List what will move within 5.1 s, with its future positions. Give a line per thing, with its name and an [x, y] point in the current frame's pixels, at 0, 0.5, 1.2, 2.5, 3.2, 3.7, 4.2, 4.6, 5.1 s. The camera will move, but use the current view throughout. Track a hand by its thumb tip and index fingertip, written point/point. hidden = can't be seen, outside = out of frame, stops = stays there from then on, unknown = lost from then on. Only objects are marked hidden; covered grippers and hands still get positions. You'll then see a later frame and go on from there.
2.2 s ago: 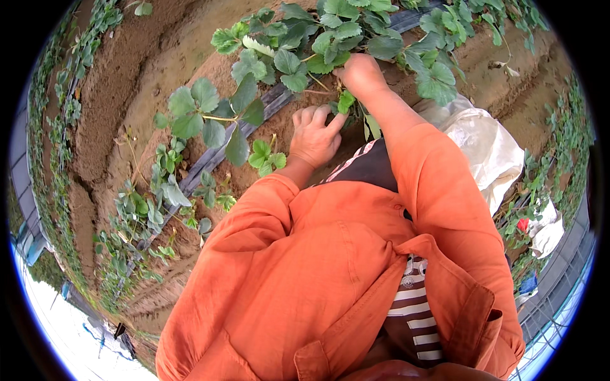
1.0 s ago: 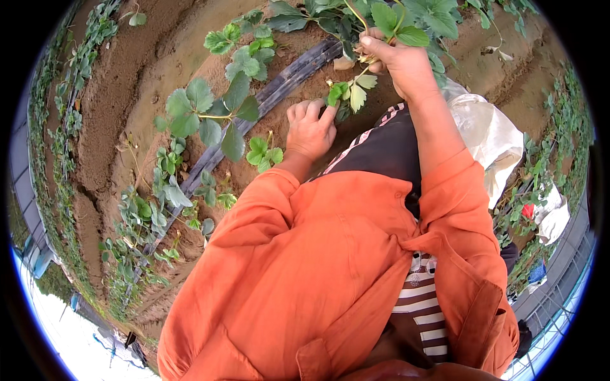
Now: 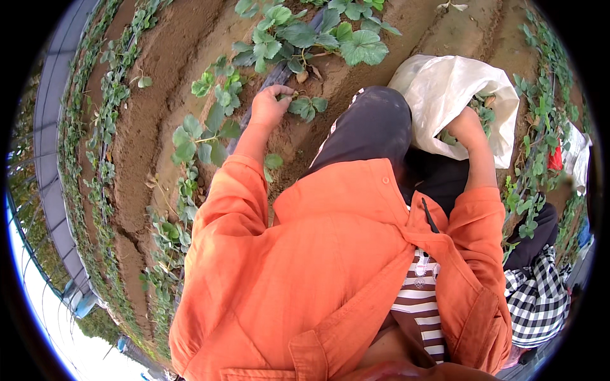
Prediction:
bunch of strawberry stalks with green and withered leaves: hidden hidden hidden [301, 37] [301, 37] [303, 36] [313, 26] [312, 11] [300, 19]
left hand: [289, 100]/[289, 92] [293, 124]/[304, 115] [293, 101]/[298, 99] [340, 65]/[341, 50] [352, 67]/[349, 66] [354, 72]/[355, 69] stops
right hand: [439, 117]/[446, 106] [461, 131]/[461, 123] [461, 122]/[458, 115] [489, 111]/[494, 101] [332, 42]/[329, 37] [325, 57]/[318, 55] [321, 36]/[325, 37] [327, 47]/[325, 43] [327, 61]/[317, 58]

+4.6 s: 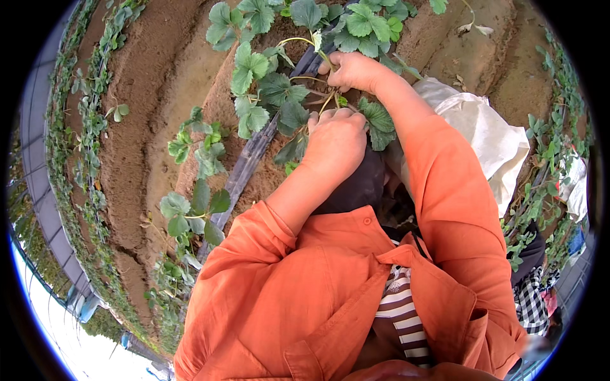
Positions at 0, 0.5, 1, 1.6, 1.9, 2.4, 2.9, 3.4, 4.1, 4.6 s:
bunch of strawberry stalks with green and withered leaves: [310, 48] [293, 62] [277, 86] [367, 28] [563, 186] [497, 192] hidden hidden hidden hidden
thin yellow-green stem: hidden hidden hidden hidden hidden hidden hidden [367, 48] [394, 76] [339, 73]
left hand: [361, 129]/[356, 124] [361, 129]/[359, 123] [360, 132]/[359, 120] [369, 127]/[358, 112] [306, 76]/[306, 69] [324, 95]/[330, 86] [322, 66]/[320, 67] [352, 39]/[350, 34] [345, 130]/[345, 120] [367, 132]/[368, 120]
right hand: [326, 83]/[323, 74] [325, 102]/[314, 95] [315, 97]/[310, 92] [354, 24]/[353, 24] [549, 184]/[550, 173] [422, 159]/[424, 139] [487, 188]/[487, 172] [376, 60]/[377, 42] [378, 89]/[368, 83] [331, 98]/[339, 97]

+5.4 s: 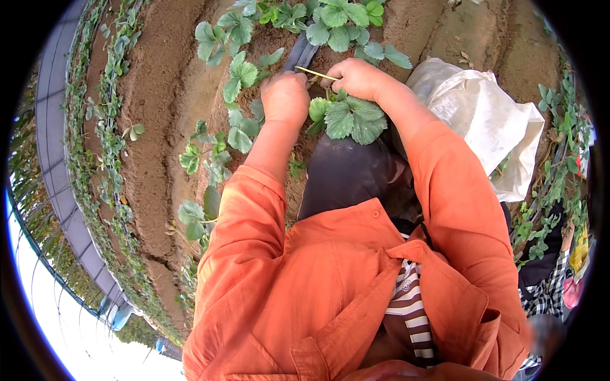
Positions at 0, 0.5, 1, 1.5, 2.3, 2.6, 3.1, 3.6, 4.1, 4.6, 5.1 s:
thin yellow-green stem: [318, 73] [313, 66] [338, 61] hidden hidden hidden hidden hidden hidden hidden hidden
leafy strawberry runner cluster: [276, 90] [316, 130] [294, 109] [299, 105] hidden hidden hidden hidden hidden hidden hidden
left hand: [306, 84]/[301, 84] [341, 129]/[331, 115] [291, 84]/[286, 87] [289, 83]/[283, 91] [546, 218]/[555, 165] [338, 88]/[351, 73] [304, 104]/[304, 99] [313, 115]/[324, 107] [325, 119]/[328, 109] [322, 122]/[329, 107] [321, 125]/[329, 110]
right hand: [330, 90]/[324, 84] [331, 82]/[331, 77] [339, 84]/[344, 90] [345, 78]/[343, 79] [527, 184]/[537, 168] [475, 149]/[473, 127] [376, 111]/[364, 107] [371, 102]/[364, 98] [375, 19]/[372, 17] [358, 63]/[345, 58] [361, 16]/[358, 18]

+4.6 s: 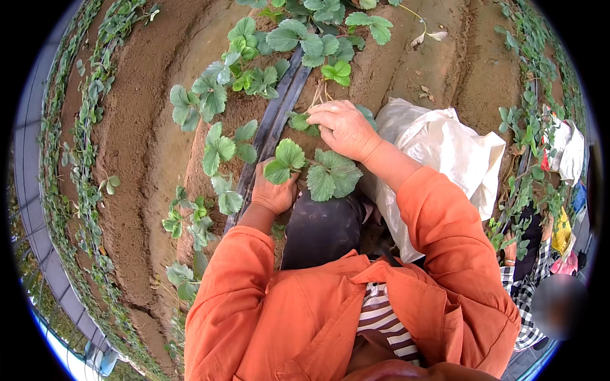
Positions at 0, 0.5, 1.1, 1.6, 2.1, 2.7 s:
strawberry sprig with grey-green leaves: [351, 117] [351, 117] [351, 117] [329, 112] [346, 119] [361, 56]
right hand: [326, 124]/[315, 120] [328, 71]/[325, 72] [355, 50]/[349, 47] [331, 111]/[323, 96] [338, 91]/[342, 92] [346, 30]/[339, 27]

